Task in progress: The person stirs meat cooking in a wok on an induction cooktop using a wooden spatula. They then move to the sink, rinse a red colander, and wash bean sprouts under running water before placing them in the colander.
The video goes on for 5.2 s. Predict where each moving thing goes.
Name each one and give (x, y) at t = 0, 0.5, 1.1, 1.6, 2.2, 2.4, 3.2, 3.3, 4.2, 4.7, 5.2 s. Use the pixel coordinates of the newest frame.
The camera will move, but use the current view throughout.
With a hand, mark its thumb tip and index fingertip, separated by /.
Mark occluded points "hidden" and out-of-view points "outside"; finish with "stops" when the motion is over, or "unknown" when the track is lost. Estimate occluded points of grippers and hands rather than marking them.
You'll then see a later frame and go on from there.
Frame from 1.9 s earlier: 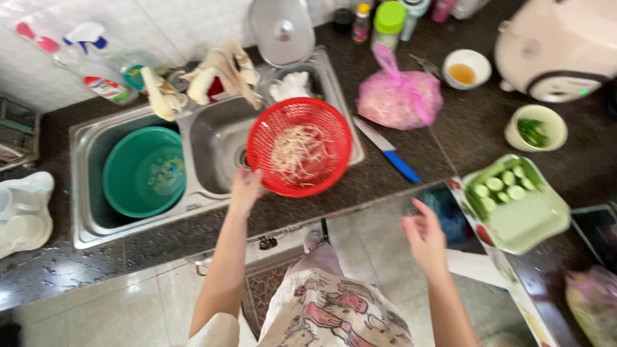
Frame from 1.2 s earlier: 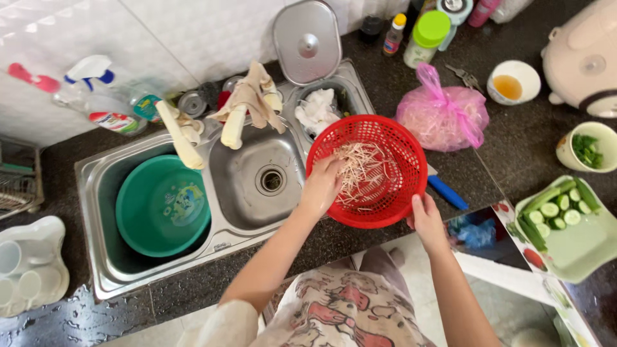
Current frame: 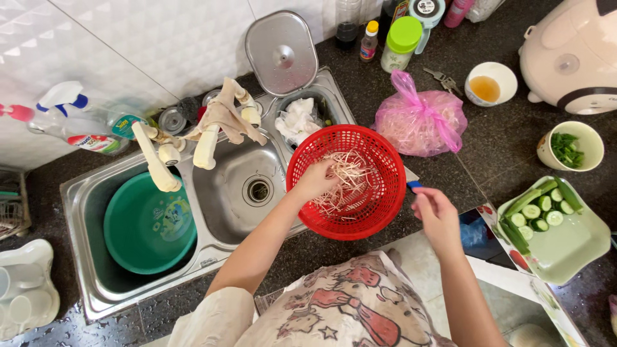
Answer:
small bunch of bean sprouts: hidden (345, 170) (339, 174) (340, 171) (348, 172) (348, 169) (349, 173) (350, 172) (355, 179) stops
left hand: (339, 179)/(338, 169) (343, 184)/(348, 166) (345, 197)/(334, 161) (338, 192)/(334, 156) (329, 181)/(339, 176) (323, 183)/(334, 168) (357, 181)/(356, 152) (355, 178)/(358, 161) (357, 178)/(366, 179) (348, 169)/(360, 169) (344, 164)/(353, 164)
right hand: (418, 198)/(415, 191) (345, 183)/(349, 162) (350, 166)/(348, 162) (352, 165)/(351, 160) (364, 166)/(360, 161) (365, 166)/(361, 160) (358, 160)/(355, 156) (362, 156)/(357, 155) (362, 169)/(360, 163) (370, 169)/(369, 162) (349, 195)/(359, 181)

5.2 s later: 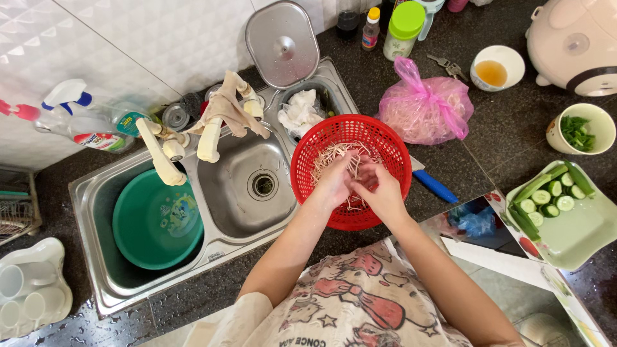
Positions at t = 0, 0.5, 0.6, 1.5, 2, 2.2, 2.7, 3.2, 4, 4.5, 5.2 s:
small bunch of bean sprouts: (355, 168) (357, 168) (358, 168) (360, 168) (375, 167) (401, 175) (533, 216) (563, 204) (575, 216) (603, 229) (603, 229)
left hand: (348, 154)/(356, 154) (352, 158)/(361, 158) (353, 158)/(362, 158) (353, 160)/(362, 158) (374, 164)/(383, 165) (397, 165)/(405, 168) (531, 207)/(537, 217) (572, 213)/(572, 213) (570, 217)/(577, 213) (594, 215)/(612, 203) (351, 179)/(358, 160)
right hand: (353, 184)/(363, 170) (361, 180)/(363, 178) (362, 180)/(363, 179) (378, 174)/(381, 172) (389, 177)/(391, 170) (418, 189)/(419, 182) (554, 230)/(562, 222) outside outside outside (476, 216)/(473, 210)

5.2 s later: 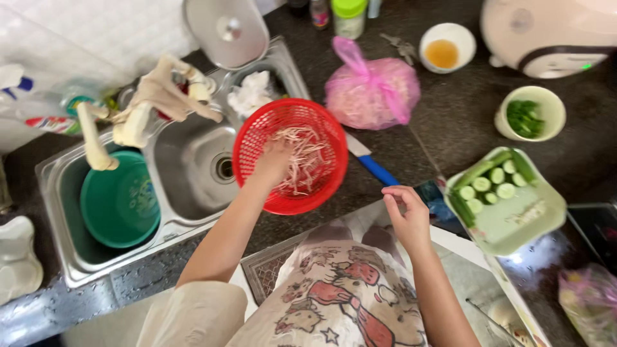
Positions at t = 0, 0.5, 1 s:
left hand: (288, 161)/(294, 143) (284, 169)/(288, 156) (285, 163)/(290, 151)
right hand: (387, 198)/(387, 193) (355, 197)/(354, 192) (313, 178)/(315, 157)

